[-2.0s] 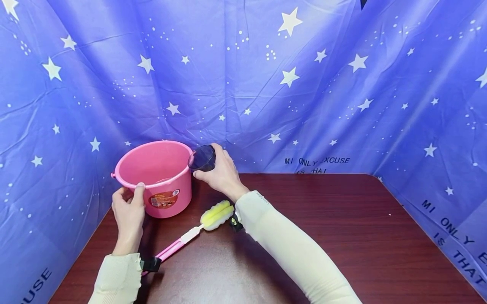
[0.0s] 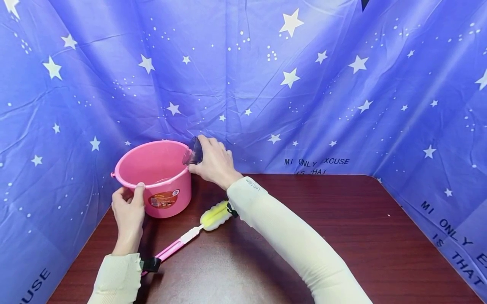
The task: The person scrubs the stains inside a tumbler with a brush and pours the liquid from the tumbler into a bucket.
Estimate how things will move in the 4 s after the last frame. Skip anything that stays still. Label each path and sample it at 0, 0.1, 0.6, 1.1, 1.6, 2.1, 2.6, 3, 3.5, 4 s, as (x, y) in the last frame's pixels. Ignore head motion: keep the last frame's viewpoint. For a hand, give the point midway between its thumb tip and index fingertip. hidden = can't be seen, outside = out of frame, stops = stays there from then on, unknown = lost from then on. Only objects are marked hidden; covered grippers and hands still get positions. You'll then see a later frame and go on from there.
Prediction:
dark translucent tumbler: (196, 153) (195, 153) (192, 153) (189, 153) (189, 153) (188, 154) stops
right hand: (199, 151) (198, 151) (195, 152) (193, 153) stops

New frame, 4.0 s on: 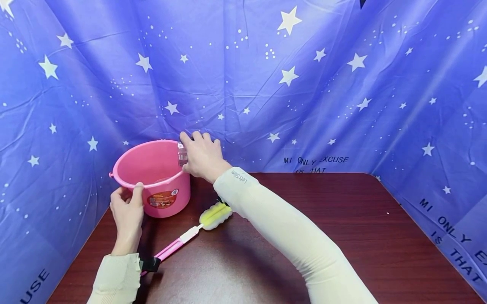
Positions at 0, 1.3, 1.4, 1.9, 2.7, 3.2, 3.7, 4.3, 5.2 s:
right hand: (187, 152) (185, 153) (185, 154) (183, 154) (170, 152) (174, 151) (184, 152) (189, 152) (197, 159)

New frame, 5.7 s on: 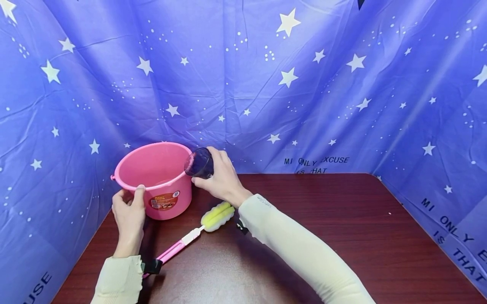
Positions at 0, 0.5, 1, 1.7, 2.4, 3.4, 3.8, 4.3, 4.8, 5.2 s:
dark translucent tumbler: (200, 164) (208, 167) (215, 170) (225, 171) (235, 172) (247, 178) (250, 181) (252, 185) (254, 187) (255, 189)
right hand: (205, 164) (213, 166) (219, 170) (232, 170) (242, 170) (253, 177) (257, 178) (260, 181) stops

